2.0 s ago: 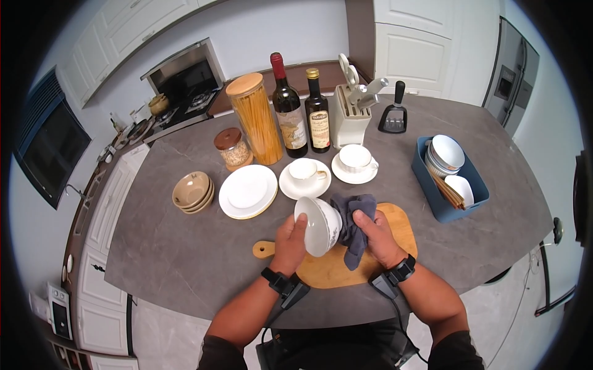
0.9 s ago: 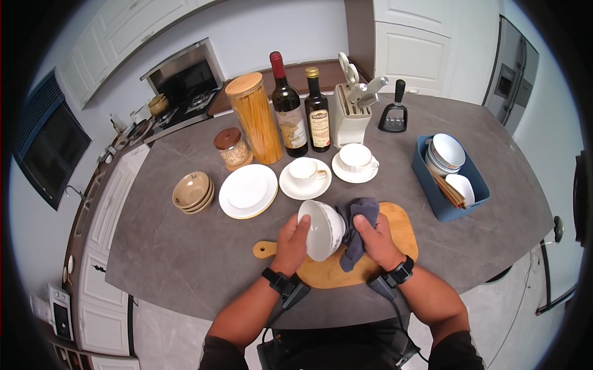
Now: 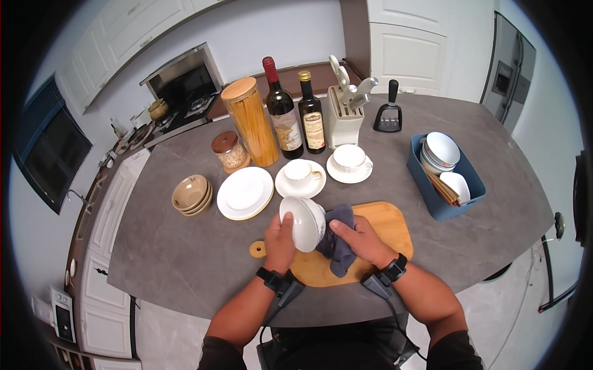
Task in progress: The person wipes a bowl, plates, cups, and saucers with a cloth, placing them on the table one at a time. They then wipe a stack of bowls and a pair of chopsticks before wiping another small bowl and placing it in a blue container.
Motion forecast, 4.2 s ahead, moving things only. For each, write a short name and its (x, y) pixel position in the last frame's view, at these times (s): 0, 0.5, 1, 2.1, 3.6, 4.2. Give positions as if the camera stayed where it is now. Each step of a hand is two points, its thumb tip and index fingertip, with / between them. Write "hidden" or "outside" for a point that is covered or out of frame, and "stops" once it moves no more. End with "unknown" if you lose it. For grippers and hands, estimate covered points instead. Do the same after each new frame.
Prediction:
white bowl with dark pattern: (302, 224) (245, 209) (221, 225) (223, 232) stops
left hand: (287, 214)/(296, 210) (234, 212)/(240, 208) (207, 233)/(211, 232) (237, 223)/(239, 228) (318, 228)/(316, 230) (315, 228)/(314, 232)
right hand: (334, 223)/(327, 227) (333, 228)/(324, 228) (331, 230)/(325, 229) (334, 231)/(327, 228) (361, 211)/(368, 210) (441, 165)/(444, 162)

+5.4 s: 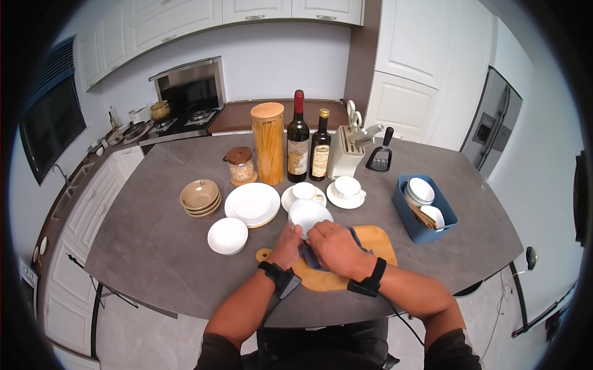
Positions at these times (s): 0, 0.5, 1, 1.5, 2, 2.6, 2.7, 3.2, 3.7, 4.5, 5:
dark gray cloth: (313, 257) (326, 253) (325, 226) (329, 220) (331, 236) (330, 235) (329, 234) (335, 224) (324, 223) (330, 232) (332, 242)
pale blue bowl with colorful pattern: (309, 216) (308, 220) (311, 225) (314, 228) (319, 226) (319, 227) (318, 226) (319, 231) (317, 237) (320, 227) (323, 226)
left hand: (296, 225)/(308, 213) (305, 224)/(304, 210) (318, 236)/(316, 213) (323, 238)/(319, 214) (325, 241)/(318, 215) (323, 240)/(318, 215) (322, 237)/(317, 215) (322, 237)/(320, 216) (328, 246)/(325, 220) (326, 239)/(320, 215) (323, 240)/(321, 216)
right hand: (312, 245)/(315, 240) (339, 264)/(339, 243) (337, 231)/(338, 221) (329, 245)/(324, 234) (331, 251)/(327, 244) (331, 257)/(327, 246) (333, 256)/(329, 246) (348, 240)/(337, 229) (330, 242)/(329, 220) (332, 249)/(329, 236) (331, 260)/(329, 244)

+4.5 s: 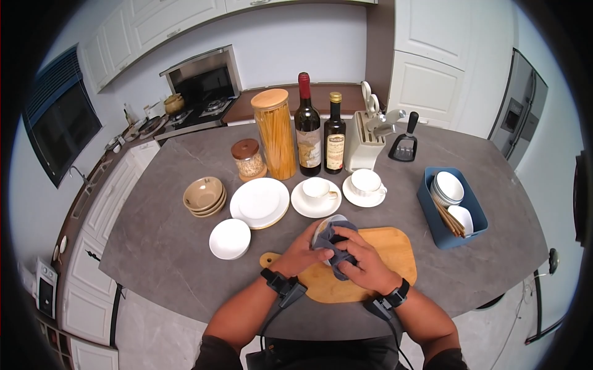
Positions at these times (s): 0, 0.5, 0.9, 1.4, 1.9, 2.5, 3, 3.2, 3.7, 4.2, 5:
dark gray cloth: (338, 244) (340, 255) (339, 236) (346, 235) (360, 229) (360, 231) (363, 225) (356, 227) (353, 228) (345, 218) (328, 216)
pale blue bowl with colorful pattern: (328, 236) (331, 235) (326, 232) (322, 231) (328, 242) (339, 254) (334, 250) (333, 253) (335, 256) (333, 246) (344, 243)
left hand: (333, 252)/(331, 220) (330, 253)/(331, 221) (323, 239)/(327, 217) (314, 233)/(325, 216) (310, 240)/(330, 228) (331, 259)/(344, 228) (322, 248)/(339, 224) (319, 245)/(335, 223) (325, 251)/(338, 228) (326, 243)/(325, 218) (330, 243)/(325, 220)
right hand: (341, 263)/(337, 249) (339, 276)/(336, 258) (341, 269)/(338, 253) (352, 253)/(350, 236) (352, 243)/(345, 222) (348, 245)/(349, 232) (349, 243)/(351, 221) (353, 247)/(349, 222) (343, 250)/(353, 217) (345, 242)/(360, 236) (355, 236)/(359, 230)

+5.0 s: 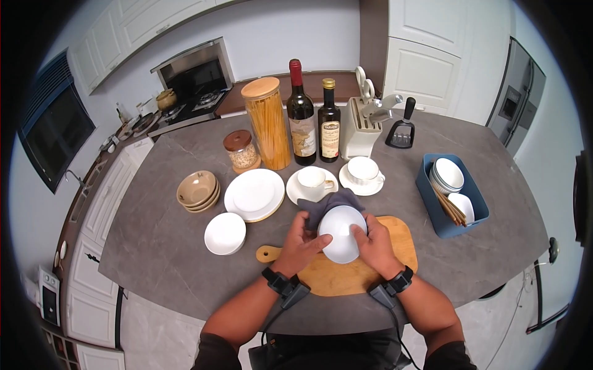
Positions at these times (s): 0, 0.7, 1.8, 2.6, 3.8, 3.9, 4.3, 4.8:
dark gray cloth: (324, 206) (318, 217) (320, 222) (315, 220) (329, 254) (330, 257) (330, 207) (336, 206)
pale blue bowl with colorful pattern: (342, 234) (352, 225) (336, 249) (344, 230) (224, 221) (221, 222) (218, 230) (221, 232)
left hand: (327, 235)/(322, 211) (329, 236)/(331, 233) (321, 247)/(331, 221) (318, 225)/(325, 215) (333, 249)/(338, 243) stops
right hand: (354, 226)/(357, 220) (364, 220)/(365, 213) (339, 240)/(349, 212) (352, 218)/(354, 216) (238, 211)/(247, 213) (232, 212)/(242, 214) (230, 220)/(238, 215) (230, 209)/(248, 209)

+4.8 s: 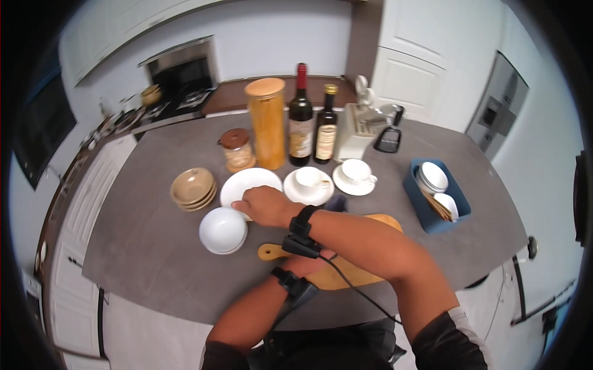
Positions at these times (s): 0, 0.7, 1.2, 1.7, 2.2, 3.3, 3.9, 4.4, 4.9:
dark gray cloth: (337, 203) (338, 227) (336, 227) (336, 227) (326, 223) (340, 225) (356, 231) (348, 228) (341, 229)
white bowl with blue rim: (434, 176) (431, 173) (430, 176) (433, 174) (400, 201) (394, 259) stops
left hand: (336, 246)/(340, 235) (339, 243)/(341, 231) (338, 242)/(340, 230) (339, 241)/(341, 231) (327, 227)/(331, 214) (348, 250)/(343, 225) (344, 250)/(334, 215) (343, 248)/(333, 216) (332, 228)/(324, 213)
right hand: (235, 206)/(251, 207) (429, 185)/(434, 182) (432, 186)/(434, 183) (436, 185)/(439, 179) (405, 221)/(405, 215) (364, 239)/(362, 214) (377, 253)/(378, 239) (354, 241)/(356, 219) (348, 231)/(344, 217)

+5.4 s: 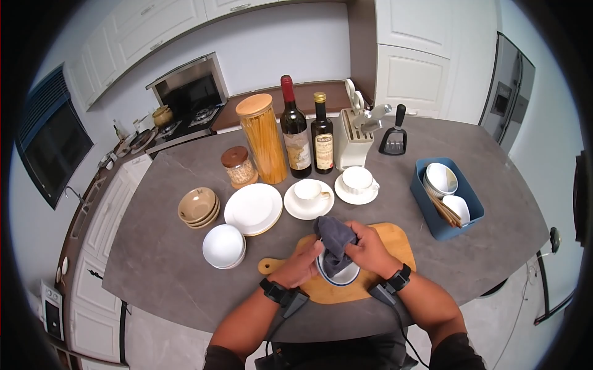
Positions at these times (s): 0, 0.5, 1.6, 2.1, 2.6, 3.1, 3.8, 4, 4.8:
white bowl with blue rim: (338, 264) (343, 255) (344, 258) (342, 257) (343, 252) (344, 247) (344, 247) (344, 251) (345, 252)
left hand: (319, 242)/(334, 236) (320, 242)/(332, 230) (324, 243)/(338, 234) (324, 245)/(334, 231) (321, 243)/(328, 225) stops
right hand: (341, 246)/(339, 230) (347, 241)/(355, 234) (346, 243)/(348, 229) stops

